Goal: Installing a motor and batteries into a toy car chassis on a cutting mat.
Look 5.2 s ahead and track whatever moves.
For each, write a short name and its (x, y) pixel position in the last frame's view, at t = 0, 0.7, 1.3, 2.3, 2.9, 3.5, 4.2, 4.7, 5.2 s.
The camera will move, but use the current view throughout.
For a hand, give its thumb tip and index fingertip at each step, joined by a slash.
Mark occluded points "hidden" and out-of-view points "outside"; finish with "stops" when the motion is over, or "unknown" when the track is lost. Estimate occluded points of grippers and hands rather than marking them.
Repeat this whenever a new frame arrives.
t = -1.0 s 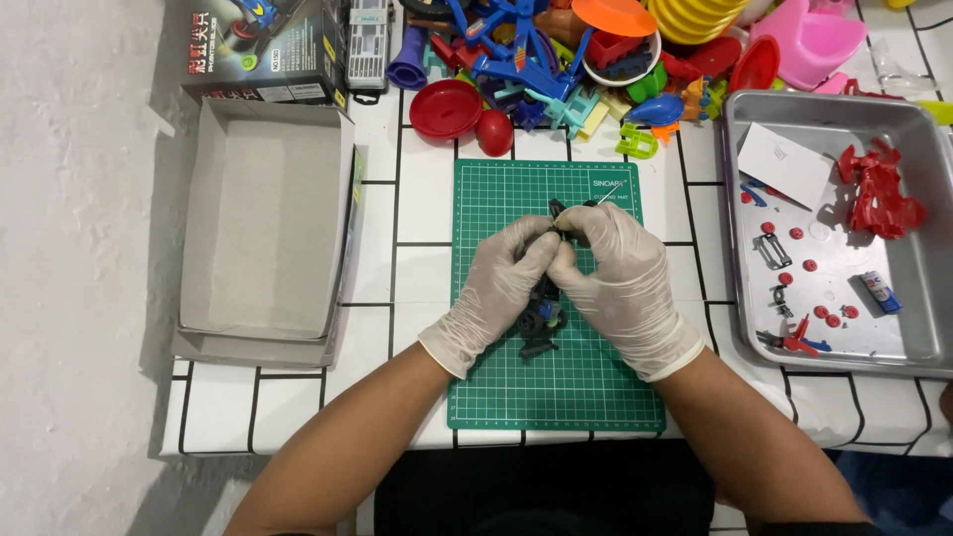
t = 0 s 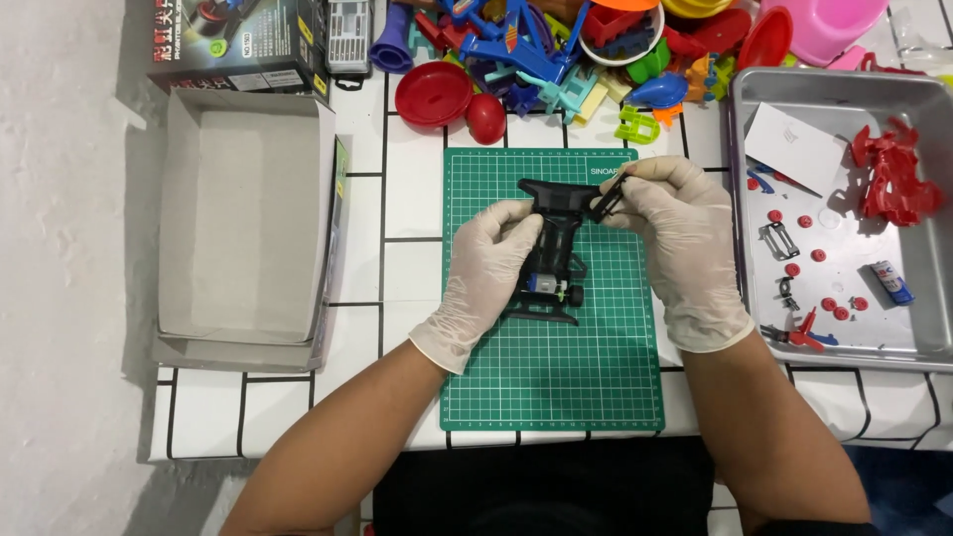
black toy car chassis with motor: (549, 250) (517, 236) (547, 250) (532, 250) (539, 250) (533, 247) (533, 239) stops
small black plastic clip: (608, 201) (592, 243) stops
left hand: (546, 217)/(549, 211) (499, 203)/(502, 203) (532, 219)/(536, 215) (517, 213)/(519, 208) (520, 216)/(515, 237) (518, 212)/(522, 210) stops
right hand: (622, 182)/(630, 171) (582, 214)/(584, 200) (557, 212)/(559, 214) (613, 216)/(606, 203) (801, 308)/(797, 295) (644, 245)/(642, 231) (571, 201)/(577, 187) (550, 204)/(550, 205) (548, 206)/(548, 213)

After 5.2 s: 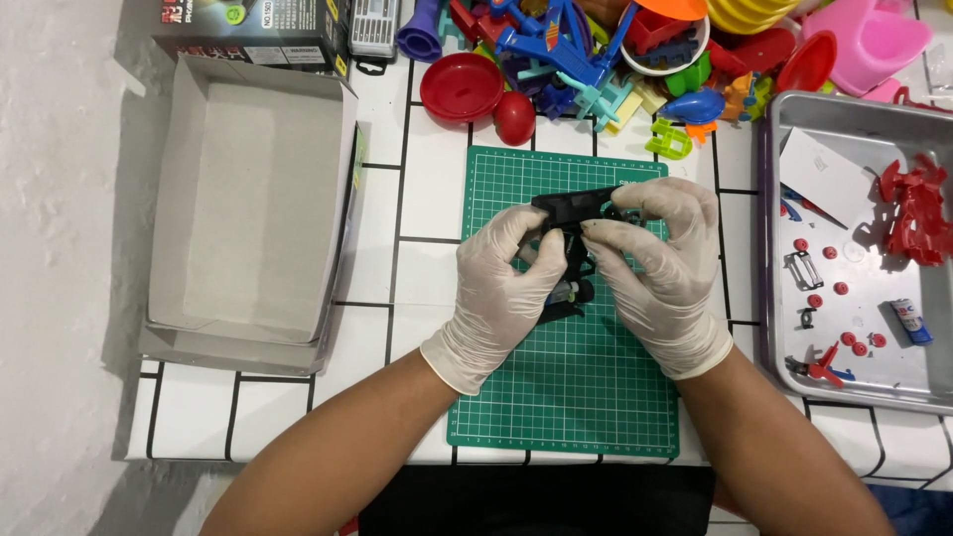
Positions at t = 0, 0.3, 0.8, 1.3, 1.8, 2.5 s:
left hand: (560, 227)/(559, 229) (562, 231)/(561, 233) (560, 232)/(560, 232) (560, 232)/(558, 232) (562, 231)/(563, 230) (549, 220)/(549, 209)
right hand: (589, 221)/(590, 229) (591, 221)/(593, 226) (586, 219)/(589, 224) (588, 221)/(589, 224) (587, 217)/(588, 224) (577, 242)/(602, 161)

